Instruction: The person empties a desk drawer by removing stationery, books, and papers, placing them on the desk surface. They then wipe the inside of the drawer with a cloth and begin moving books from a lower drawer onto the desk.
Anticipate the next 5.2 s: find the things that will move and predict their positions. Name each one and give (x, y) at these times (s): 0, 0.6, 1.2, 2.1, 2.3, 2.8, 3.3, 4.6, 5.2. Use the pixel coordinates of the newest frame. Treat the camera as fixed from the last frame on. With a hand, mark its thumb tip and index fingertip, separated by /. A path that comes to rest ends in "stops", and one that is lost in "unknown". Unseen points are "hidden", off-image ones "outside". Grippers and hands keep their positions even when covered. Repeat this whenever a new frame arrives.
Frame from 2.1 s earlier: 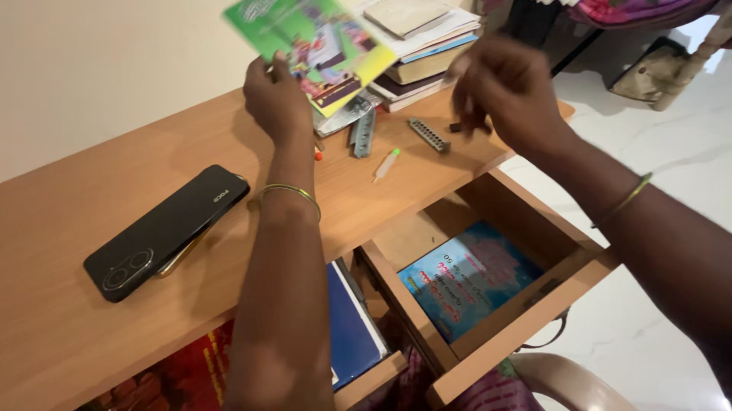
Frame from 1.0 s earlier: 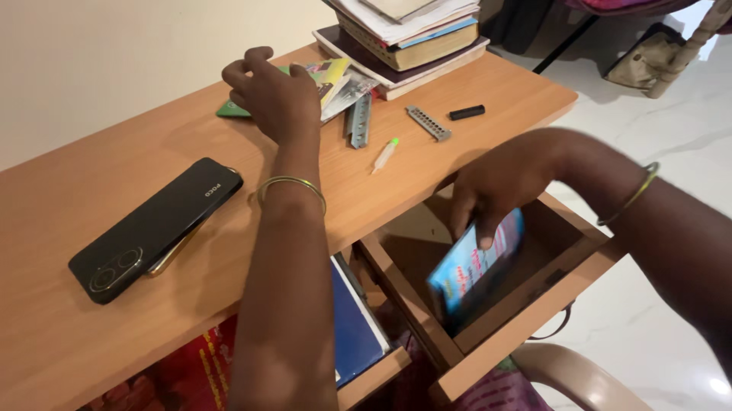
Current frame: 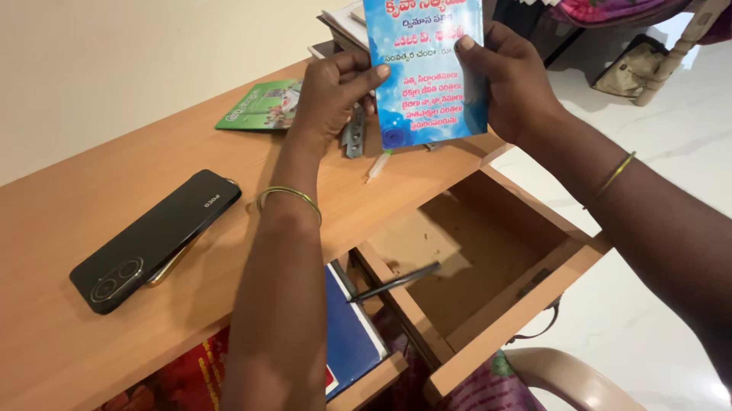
light blue booklet with red lettering: (427, 66) (235, 29) (256, 105) stops
black pen: (395, 282) (370, 270) (405, 237) (383, 70) (340, 54) (315, 67) (321, 73) (322, 52) (330, 46)
pink pen cap: hidden hidden hidden (382, 268) (382, 268) (382, 268) (382, 268) (386, 212) (426, 10)
left hand: (385, 64)/(385, 69) (222, 56)/(231, 64) (254, 77)/(218, 65) (355, 48)/(357, 48) (287, 22)/(299, 33) (262, 22)/(280, 43) (268, 23)/(285, 47) (269, 24)/(288, 40) (280, 25)/(295, 30)
right hand: (464, 39)/(457, 32) (401, 249)/(372, 253) (399, 245)/(393, 237) (416, 91)/(432, 89) (405, 114)/(413, 105) (455, 313)/(407, 314) (471, 287)/(447, 280) (388, 226)/(375, 220) (422, 16)/(412, 10)

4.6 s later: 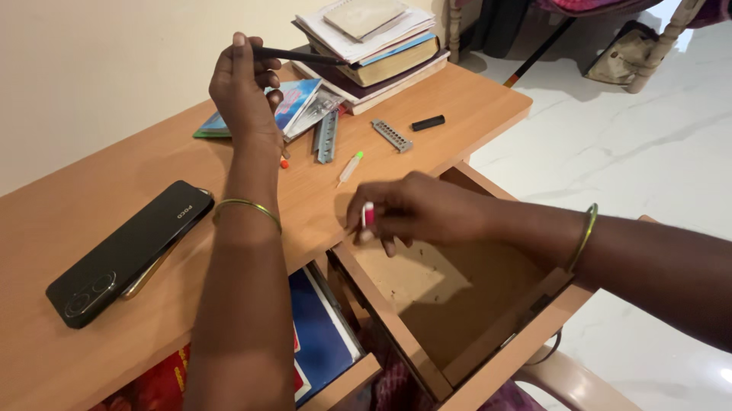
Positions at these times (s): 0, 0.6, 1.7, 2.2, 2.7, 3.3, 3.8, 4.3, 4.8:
black pen: (297, 56) (303, 49) (321, 44) (343, 49) (352, 71) (350, 74) (349, 82) (351, 89) (357, 85)
pink pen cap: (368, 216) (395, 6) (384, 48) (390, 47) (388, 51) (383, 63) (383, 82) hidden hidden
left hand: (238, 32)/(260, 46) (249, 32)/(266, 36) (270, 33)/(280, 37) (302, 53)/(297, 47) (346, 84)/(341, 77) (356, 81)/(350, 71) (354, 89)/(354, 74) (361, 91)/(352, 85) (358, 98)/(363, 72)
right hand: (372, 230)/(358, 225) (392, 12)/(382, 7) (398, 48)/(394, 48) (403, 37)/(404, 44) (401, 33)/(395, 41) (392, 44)/(406, 69) (389, 58)/(399, 97) (378, 81)/(389, 86) (376, 78)/(390, 97)

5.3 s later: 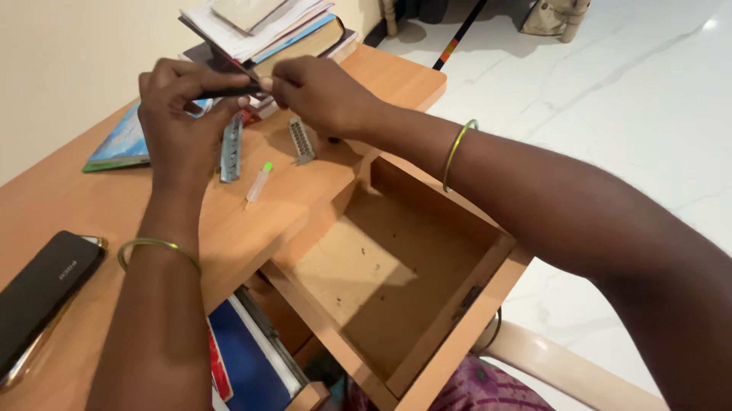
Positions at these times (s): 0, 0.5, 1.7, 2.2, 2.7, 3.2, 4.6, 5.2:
black pen: (234, 90) (227, 70) (203, 77) (220, 40) (201, 42) (265, 57) (269, 57) (265, 68)
pink pen cap: hidden hidden (250, 96) (257, 99) (255, 96) (278, 126) hidden hidden
left hand: (250, 105)/(243, 72) (172, 68)/(196, 73) (163, 57)/(152, 43) (252, 86)/(257, 74) (245, 83)/(251, 73) (277, 114)/(278, 100) (234, 70)/(246, 61) (223, 69)/(231, 38)
right hand: (271, 79)/(285, 98) (261, 57)/(283, 58) (250, 100)/(271, 100) (258, 115)/(269, 105) (268, 106)/(279, 98) (260, 53)/(258, 4) (282, 32)/(305, 41) (281, 40)/(314, 72)

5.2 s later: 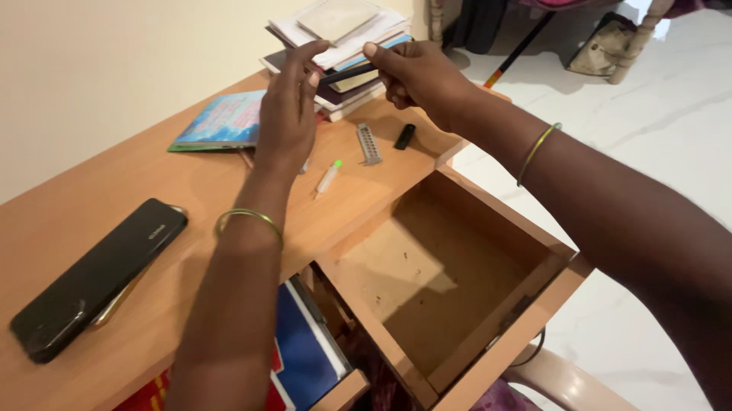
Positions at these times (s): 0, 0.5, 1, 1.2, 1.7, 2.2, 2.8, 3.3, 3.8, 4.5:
black pen: (349, 72) (339, 57) (333, 64) (334, 69) (335, 68) (336, 71) (336, 66) (333, 68) (332, 65) (334, 74)
pink pen cap: hidden (289, 57) (279, 67) (279, 66) (284, 70) (284, 82) (280, 82) (278, 82) (271, 78) (273, 84)
left hand: (313, 70)/(325, 43) (270, 52)/(282, 53) (294, 63)/(289, 55) (293, 63)/(289, 55) (297, 71)/(292, 60) (307, 82)/(301, 67) (301, 80)/(294, 59) (303, 82)/(296, 61) (295, 76)/(289, 55) (296, 84)/(289, 59)
right hand: (367, 48)/(391, 80) (378, 45)/(376, 77) (371, 51)/(378, 81) (370, 56)/(384, 99) (370, 55)/(387, 85) (372, 69)/(379, 69) (373, 65)/(378, 58) (369, 57)/(372, 59) (372, 55)/(377, 58) (374, 69)/(373, 60)

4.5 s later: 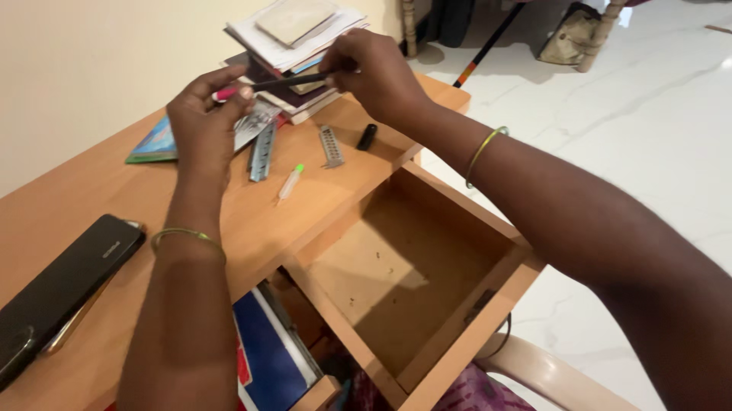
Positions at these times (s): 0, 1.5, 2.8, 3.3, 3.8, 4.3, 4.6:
black pen: (289, 81) (294, 98) hidden hidden hidden hidden hidden
pink pen cap: (228, 92) (252, 73) hidden hidden hidden hidden hidden
black POCO smartphone: (62, 295) (62, 295) (62, 295) (62, 295) (76, 264) (83, 261) (161, 235)
white phone with gold edge: (75, 321) (75, 321) (75, 321) (75, 321) (87, 289) hidden hidden
left hand: (251, 92)/(242, 67) (255, 119)/(240, 91) (286, 120)/(282, 85) (236, 136)/(231, 92) (99, 315)/(18, 277) (93, 303)/(46, 263) (170, 279)/(134, 232)
right hand: (329, 74)/(328, 65) (332, 121)/(332, 113) (359, 81)/(352, 79) (305, 114)/(304, 108) (322, 87)/(319, 83) (348, 69)/(346, 65) (353, 63)/(351, 58)

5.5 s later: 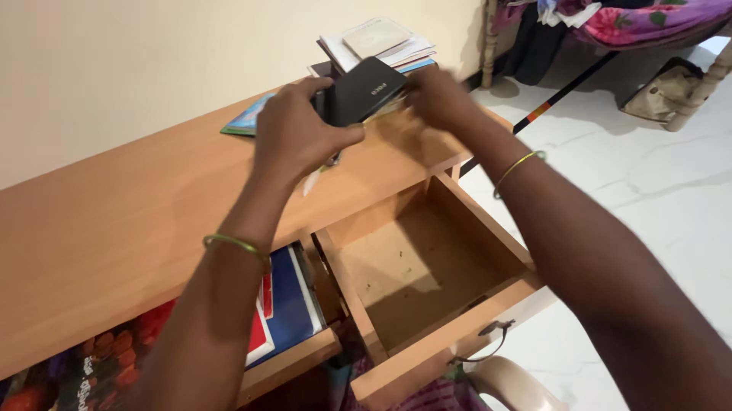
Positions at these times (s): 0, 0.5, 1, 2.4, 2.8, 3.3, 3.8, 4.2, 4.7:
black POCO smartphone: (357, 94) (426, 125) (406, 118) (416, 113) stops
white phone with gold edge: (377, 111) (409, 122) (436, 131) stops
left hand: (358, 136)/(333, 90) (426, 155)/(406, 131) (419, 140)/(385, 124) (430, 141)/(418, 104) (393, 110)/(400, 91) (385, 115)/(394, 91) (402, 128)/(402, 99) (404, 127)/(403, 102) (407, 129)/(405, 106)
right hand: (408, 93)/(400, 94) (485, 55)/(481, 50) (484, 59)/(482, 56) (457, 77)/(456, 78) (441, 71)/(439, 69) (439, 167)/(419, 157) (540, 111)/(519, 107) (478, 115)/(455, 96) (510, 133)/(481, 130)

